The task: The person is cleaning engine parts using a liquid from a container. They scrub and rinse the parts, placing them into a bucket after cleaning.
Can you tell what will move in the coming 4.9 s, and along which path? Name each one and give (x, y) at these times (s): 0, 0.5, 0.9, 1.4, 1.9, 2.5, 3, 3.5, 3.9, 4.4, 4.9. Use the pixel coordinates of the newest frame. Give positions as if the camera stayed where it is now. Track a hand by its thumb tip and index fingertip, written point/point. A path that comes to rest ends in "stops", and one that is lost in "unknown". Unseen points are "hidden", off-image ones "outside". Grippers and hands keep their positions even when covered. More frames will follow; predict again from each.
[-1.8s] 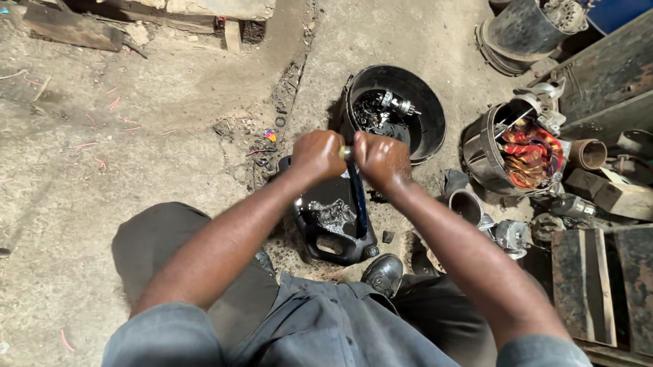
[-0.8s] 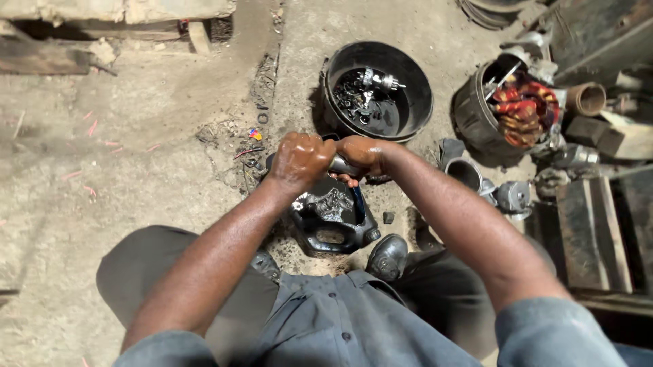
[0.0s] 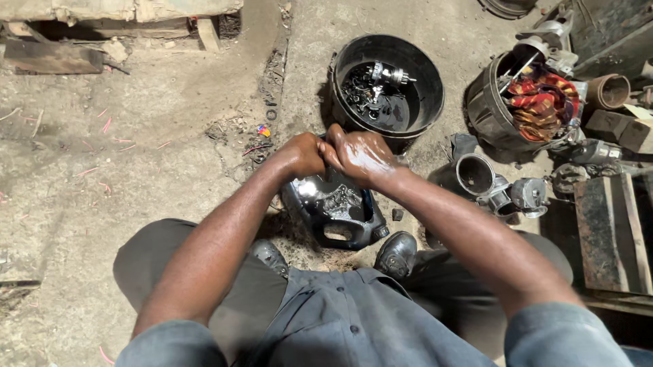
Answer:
cylindrical metal plunger: (324, 149) (343, 160) (344, 162) (343, 157) (334, 154) (338, 153) (337, 159) (321, 161) (314, 150) (324, 157) (336, 154)
left hand: (329, 174)/(326, 164) (339, 163)/(333, 150) (330, 166)/(328, 161) (335, 153)/(329, 154) (315, 168)/(310, 168) (317, 157)/(316, 153) (333, 182)/(333, 157) (333, 181)/(333, 159) (329, 166)/(325, 148) (333, 177)/(329, 149) (334, 176)/(325, 153)
right hand: (327, 149)/(340, 143) (346, 181)/(345, 174) (344, 181)/(347, 176) (344, 184)/(345, 182) (348, 164)/(351, 160) (353, 175)/(355, 166) (341, 173)/(341, 154) (344, 164)/(352, 155) (342, 183)/(352, 168) (349, 154)/(348, 142) (340, 158)/(336, 141)

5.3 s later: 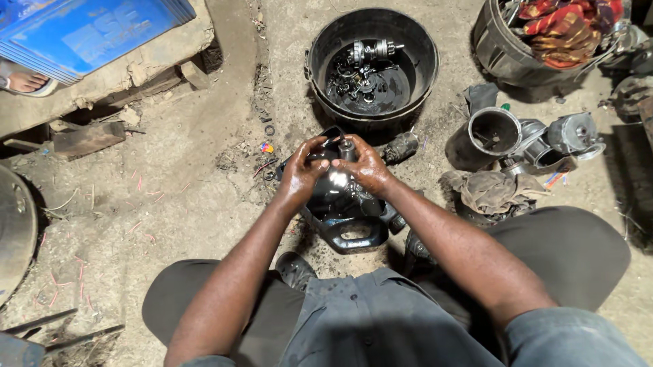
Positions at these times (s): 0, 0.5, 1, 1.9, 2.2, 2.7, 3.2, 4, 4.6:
cylindrical metal plunger: (347, 151) (350, 161) (349, 166) (343, 165) (342, 160) (331, 136) (322, 143) (332, 143) (332, 142)
thin metal scraper blade: hidden hidden hidden (327, 173) (331, 164) (304, 131) (311, 148) hidden hidden
left hand: (327, 165)/(324, 141) (302, 161)/(299, 160) (324, 188)/(328, 182) (323, 169)/(322, 165) (327, 171)/(325, 165) (306, 140)/(303, 129) (309, 146)/(307, 143) (330, 140)/(321, 141) (331, 138)/(330, 140)
right hand: (333, 166)/(336, 144) (340, 173)/(339, 157) (345, 178)/(342, 163) (328, 178)/(329, 160) (328, 171)/(333, 161) (320, 152)/(322, 136) (316, 154)/(314, 141) (319, 152)/(314, 141) (321, 152)/(321, 141)

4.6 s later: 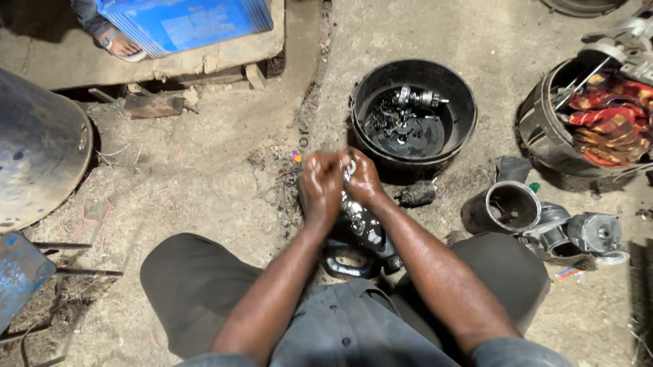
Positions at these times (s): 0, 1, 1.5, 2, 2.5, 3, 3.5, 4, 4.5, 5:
thin metal scraper blade: hidden hidden hidden hidden hidden hidden (338, 158) (336, 174) (337, 179) hidden
left hand: (345, 162)/(344, 164) (332, 156)/(329, 155) (333, 157)/(329, 155) (340, 167)/(335, 165) (341, 163)/(336, 168) (339, 165)/(334, 166) (334, 157)/(327, 161) (339, 160)/(335, 159) (339, 163)/(337, 160) (345, 164)/(342, 162)
right hand: (336, 173)/(339, 163) (332, 173)/(336, 160) (333, 180)/(342, 155) (332, 183)/(333, 170) (334, 169)/(334, 165) (331, 174)/(336, 166) (330, 178)/(333, 169) (333, 172)/(340, 158) (331, 174)/(333, 164) (331, 186)/(331, 167)

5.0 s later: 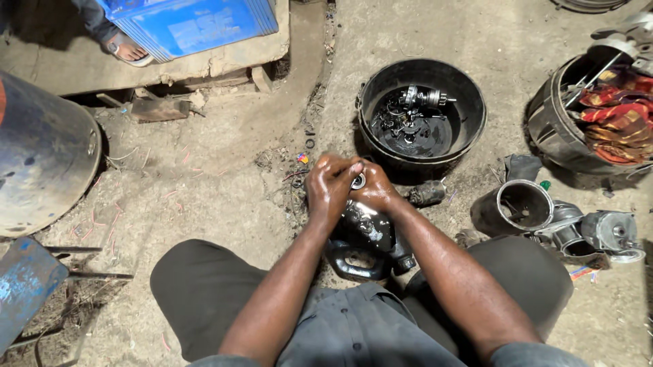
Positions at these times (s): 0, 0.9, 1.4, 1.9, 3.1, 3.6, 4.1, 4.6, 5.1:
cylindrical metal plunger: (357, 180) (353, 185) (356, 180) (359, 180) (369, 166) (369, 172) (367, 220) (373, 223) (374, 215)
small grey scrubbing rag: hidden hidden hidden hidden hidden hidden hidden (351, 219) (369, 208)
thin metal scraper blade: hidden hidden (343, 190) (341, 172) (324, 170) (329, 175) hidden hidden hidden
left hand: (356, 171)/(352, 168) (356, 174)/(353, 171) (340, 188)/(334, 187) (339, 179)/(332, 177) (335, 166)/(329, 161) (339, 175)/(333, 174) (341, 189)/(332, 183) (343, 227)/(350, 220) (370, 222)/(373, 194)
right hand: (341, 192)/(340, 174) (332, 201)/(346, 147) (343, 193)/(350, 139) (350, 188)/(355, 135) (383, 144)/(373, 145) (380, 148)/(373, 151) (360, 211)/(366, 205) (367, 215)/(371, 211) (385, 192)/(358, 201)

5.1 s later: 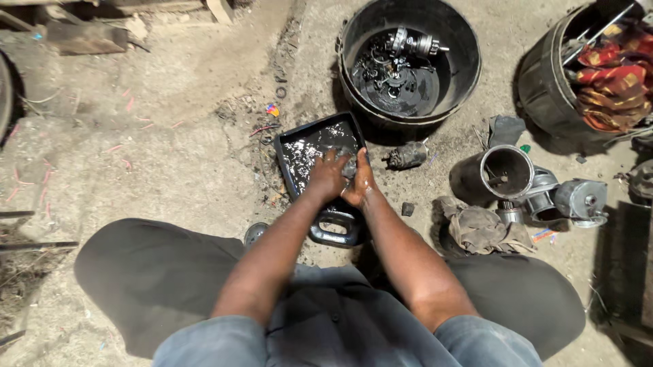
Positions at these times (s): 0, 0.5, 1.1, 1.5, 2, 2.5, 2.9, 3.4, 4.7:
cylindrical metal plunger: (352, 175) (327, 171) (350, 181) (335, 166) (342, 148) (355, 143) (355, 146) (354, 134) (331, 144)
small grey scrubbing rag: (347, 168) (323, 140) (349, 167) (307, 123) (346, 177) (322, 154) (337, 153) (359, 153) (322, 163)
left hand: (348, 184)/(352, 153) (331, 144)/(320, 143) (353, 166)/(335, 148) (315, 123)/(300, 116) (330, 181)/(351, 164) (317, 158)/(315, 144) (320, 190)/(319, 188) (357, 158)/(358, 144) (322, 135)/(312, 147)
right hand: (365, 150)/(334, 159) (351, 147)/(329, 150) (356, 145)/(333, 153) (344, 145)/(326, 149) (351, 134)/(330, 137) (356, 126)/(341, 130) (362, 131)/(349, 127) (359, 125)/(341, 132) (340, 130)/(347, 126)

